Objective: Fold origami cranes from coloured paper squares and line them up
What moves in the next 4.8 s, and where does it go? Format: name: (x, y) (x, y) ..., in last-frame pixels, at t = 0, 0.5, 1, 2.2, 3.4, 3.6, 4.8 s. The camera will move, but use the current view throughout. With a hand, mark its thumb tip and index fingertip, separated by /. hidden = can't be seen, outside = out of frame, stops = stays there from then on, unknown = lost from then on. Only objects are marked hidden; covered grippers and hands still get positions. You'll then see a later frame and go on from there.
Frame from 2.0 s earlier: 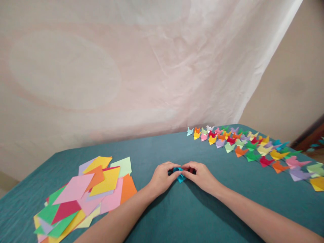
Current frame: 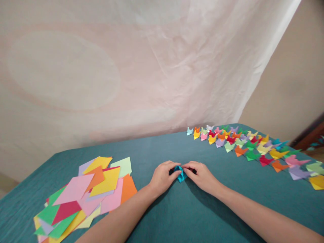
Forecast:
left hand: (181, 172)/(183, 166) (179, 170)/(177, 169) (181, 172)/(181, 173) (179, 172)/(176, 170) (183, 176)/(185, 172) stops
right hand: (184, 169)/(179, 168) (183, 171)/(180, 171) (183, 173)/(180, 170) (184, 171)/(179, 168) (187, 172)/(184, 173) (187, 171)/(183, 172) (190, 173)/(182, 172)

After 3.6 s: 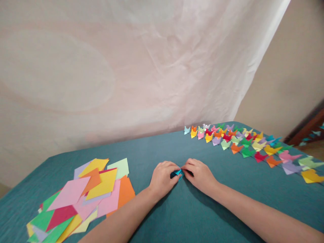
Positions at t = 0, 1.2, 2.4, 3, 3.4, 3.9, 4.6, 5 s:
left hand: (180, 175)/(182, 172) (180, 177)/(184, 173) (179, 179)/(183, 173) (175, 180)/(183, 174) (175, 180)/(183, 174) (174, 180)/(182, 175) (173, 182)/(183, 174) (174, 178)/(181, 174)
right hand: (185, 170)/(181, 171) (187, 172)/(180, 172) (187, 173)/(181, 173) (185, 174)/(183, 176) (184, 177)/(182, 179) (182, 181)/(180, 183) (186, 171)/(182, 172) (187, 175)/(179, 176)

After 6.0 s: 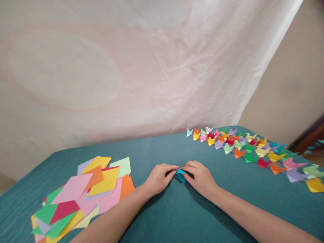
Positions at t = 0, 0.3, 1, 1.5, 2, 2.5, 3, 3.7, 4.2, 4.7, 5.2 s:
left hand: (176, 172)/(182, 169) (178, 174)/(182, 171) (183, 174)/(182, 172) (183, 172)/(182, 170) (184, 175)/(186, 169) (186, 178)/(186, 170) (184, 175)/(184, 171) (182, 175)/(183, 171) (180, 175)/(182, 172) (178, 176)/(182, 172) (177, 177)/(181, 171)
right hand: (184, 173)/(180, 171) (183, 173)/(180, 172) (185, 173)/(179, 171) (185, 176)/(180, 170) (184, 176)/(180, 169) (187, 180)/(180, 168) stops

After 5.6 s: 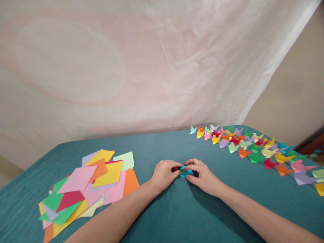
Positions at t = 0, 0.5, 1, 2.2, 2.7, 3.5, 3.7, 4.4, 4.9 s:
right hand: (187, 176)/(181, 172) (185, 174)/(182, 173) (186, 173)/(182, 173) (190, 173)/(189, 171) (189, 170)/(186, 170) stops

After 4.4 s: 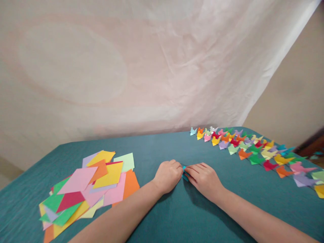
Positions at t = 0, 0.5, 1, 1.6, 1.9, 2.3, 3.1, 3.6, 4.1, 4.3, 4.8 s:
left hand: (183, 172)/(181, 173) (181, 172)/(184, 171) (184, 172)/(182, 173) (182, 172)/(180, 173) (181, 171)/(178, 174) (181, 171)/(179, 173) (178, 173)/(184, 173) (179, 173)/(182, 173) (173, 170)/(183, 169) (173, 171)/(185, 170) (176, 173)/(185, 171)
right hand: (188, 173)/(185, 172) (189, 173)/(186, 171) (189, 172)/(186, 172) (189, 172)/(186, 172) (189, 173)/(187, 173) (188, 173)/(184, 172) (187, 175)/(184, 173) (189, 177)/(184, 175) (195, 179)/(181, 173) (197, 178)/(181, 172) (194, 182)/(182, 175)

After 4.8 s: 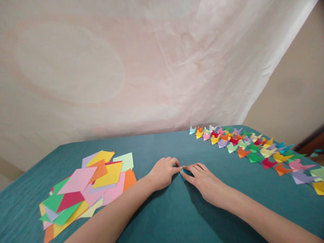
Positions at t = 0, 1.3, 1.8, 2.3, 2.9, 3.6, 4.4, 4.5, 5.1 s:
turquoise folded origami paper: (183, 173) (185, 174) (184, 173) (184, 172) (183, 171) (183, 169) (181, 169) stops
left hand: (175, 172)/(184, 170) (180, 176)/(184, 174) (180, 176)/(184, 175) (177, 174)/(183, 173) (181, 171)/(183, 159) (179, 169)/(181, 167) (176, 171)/(182, 171) (177, 171)/(182, 171) (179, 172)/(181, 167)
right hand: (193, 180)/(180, 174) (206, 183)/(184, 187) (189, 171)/(189, 169) (185, 176)/(189, 171) (186, 171)/(187, 169) (190, 170)/(187, 172) (189, 172)/(185, 173) (191, 171)/(185, 171) (191, 172)/(184, 171)

